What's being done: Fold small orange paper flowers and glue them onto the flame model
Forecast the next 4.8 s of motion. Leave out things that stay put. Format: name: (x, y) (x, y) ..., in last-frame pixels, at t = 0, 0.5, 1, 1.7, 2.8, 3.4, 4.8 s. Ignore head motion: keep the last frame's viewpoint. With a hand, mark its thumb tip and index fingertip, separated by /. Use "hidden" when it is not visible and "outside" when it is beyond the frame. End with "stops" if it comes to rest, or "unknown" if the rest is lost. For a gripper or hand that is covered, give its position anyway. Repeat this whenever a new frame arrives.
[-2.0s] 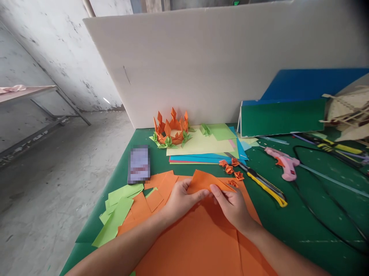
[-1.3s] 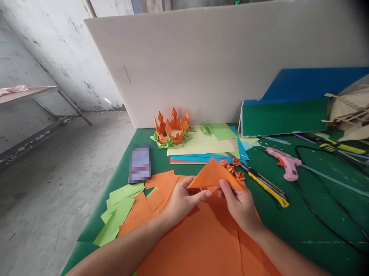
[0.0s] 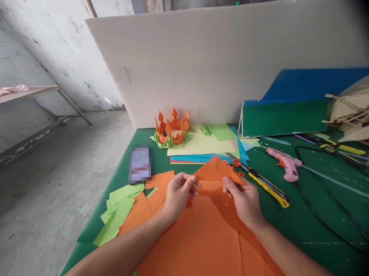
small folded orange paper: (216, 170) (209, 168) (208, 169) (212, 172) (216, 189) (206, 188) (206, 199)
left hand: (196, 175)/(193, 184) (192, 172)/(186, 173) (195, 175)/(190, 171) (198, 178)/(195, 175) (212, 198)/(211, 186) (202, 197)/(200, 195) (200, 201)/(205, 201)
right hand: (224, 178)/(227, 189) (226, 177)/(227, 164) (220, 181)/(220, 166) (220, 182)/(222, 180) (225, 183)/(228, 175) (213, 199)/(212, 195) (213, 199)/(210, 201)

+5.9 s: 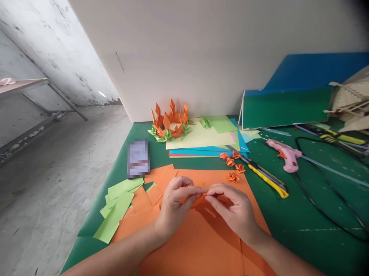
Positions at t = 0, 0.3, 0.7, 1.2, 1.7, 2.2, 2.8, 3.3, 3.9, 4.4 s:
small folded orange paper: (204, 195) (204, 198) (206, 201) (206, 205) (206, 209) (207, 212) (202, 198) stops
left hand: (196, 192)/(205, 193) (200, 197)/(203, 199) (200, 200)/(204, 201) (200, 203)/(205, 205) (198, 206)/(202, 206) (200, 207)/(203, 208) (205, 197)/(199, 198) (203, 192)/(199, 191) (200, 189)/(198, 196) (196, 186)/(193, 194)
right hand: (210, 196)/(209, 200) (210, 196)/(209, 199) (212, 199)/(209, 201) (211, 201)/(208, 206) (210, 203)/(209, 206) (210, 205)/(208, 211) (211, 195)/(204, 194) (210, 193)/(207, 188) stops

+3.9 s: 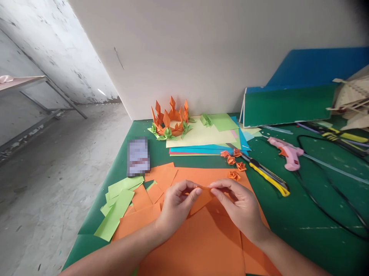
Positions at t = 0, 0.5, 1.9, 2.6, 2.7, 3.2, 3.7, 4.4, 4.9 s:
small folded orange paper: (202, 196) (201, 196) (201, 187) (206, 186) (206, 187) (206, 186) (207, 195) (205, 199) (204, 200)
left hand: (201, 188)/(199, 194) (196, 184)/(194, 192) (198, 185)/(199, 178) (199, 188)/(200, 178) (202, 190)/(201, 180) (202, 190)/(201, 179) (204, 192)/(206, 190) (204, 189)/(201, 190) (205, 188)/(202, 196)
right hand: (213, 188)/(211, 188) (212, 189)/(209, 189) (215, 185)/(208, 183) (215, 190)/(211, 182) (214, 190)/(210, 184) (216, 189)/(209, 182) (215, 193)/(212, 189) (217, 195)/(212, 193) (216, 197)/(210, 195)

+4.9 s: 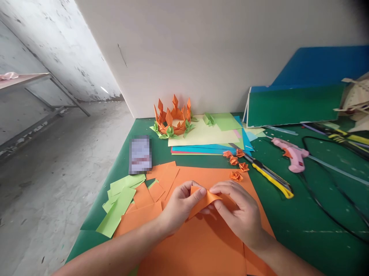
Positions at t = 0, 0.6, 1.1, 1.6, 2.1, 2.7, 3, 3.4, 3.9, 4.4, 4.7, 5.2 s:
small folded orange paper: (206, 199) (206, 197) (202, 195) (199, 190) (198, 189) (198, 189) (198, 190) (197, 189) (208, 196) (209, 202) (208, 201) (208, 198)
left hand: (207, 188)/(204, 196) (207, 189)/(207, 197) (208, 190)/(208, 195) (209, 193)/(207, 187) (207, 192)/(202, 177) (209, 197)/(203, 179) (209, 196)/(203, 179) (205, 189)/(200, 178) (210, 193)/(204, 190) (218, 206)/(205, 199) (212, 198)/(202, 196) (212, 196)/(202, 198)
right hand: (218, 197)/(212, 195) (215, 196)/(211, 197) (214, 194)/(206, 191) (213, 195)/(203, 187) (213, 197)/(201, 188) (214, 200)/(200, 189) (213, 200)/(201, 188) (212, 200)/(200, 189) (214, 196)/(212, 190) (213, 197)/(219, 207) (213, 192)/(219, 204) (212, 197)/(221, 209)

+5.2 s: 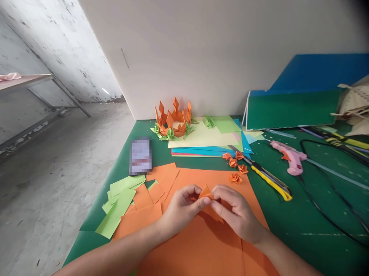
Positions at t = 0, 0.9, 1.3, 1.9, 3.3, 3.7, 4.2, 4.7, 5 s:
small folded orange paper: (208, 199) (205, 198) (205, 194) (203, 190) (201, 189) (201, 190) stops
left hand: (211, 198)/(202, 200) (209, 197)/(202, 203) (204, 189)/(202, 195) (198, 184)/(197, 183) (206, 193)/(204, 188) (205, 192)/(206, 190) (207, 199)/(206, 187) (203, 200)/(208, 191) (204, 200)/(208, 191)
right hand: (212, 199)/(221, 211) (213, 201)/(214, 209) (213, 197)/(215, 204) (211, 199)/(212, 194) (209, 201)/(208, 201) stops

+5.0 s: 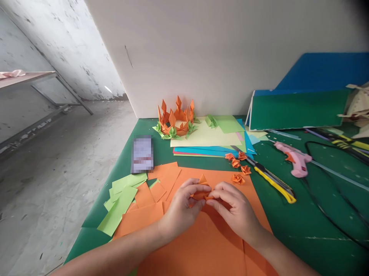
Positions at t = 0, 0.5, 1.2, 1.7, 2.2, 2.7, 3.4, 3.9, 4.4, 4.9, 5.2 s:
left hand: (206, 200)/(211, 191) (206, 200)/(213, 192) (207, 202)/(213, 192) (206, 204)/(214, 195) (210, 204)/(214, 192) (206, 197)/(207, 183) (208, 197)/(207, 184) (204, 199)/(208, 186) (199, 202)/(211, 191) stops

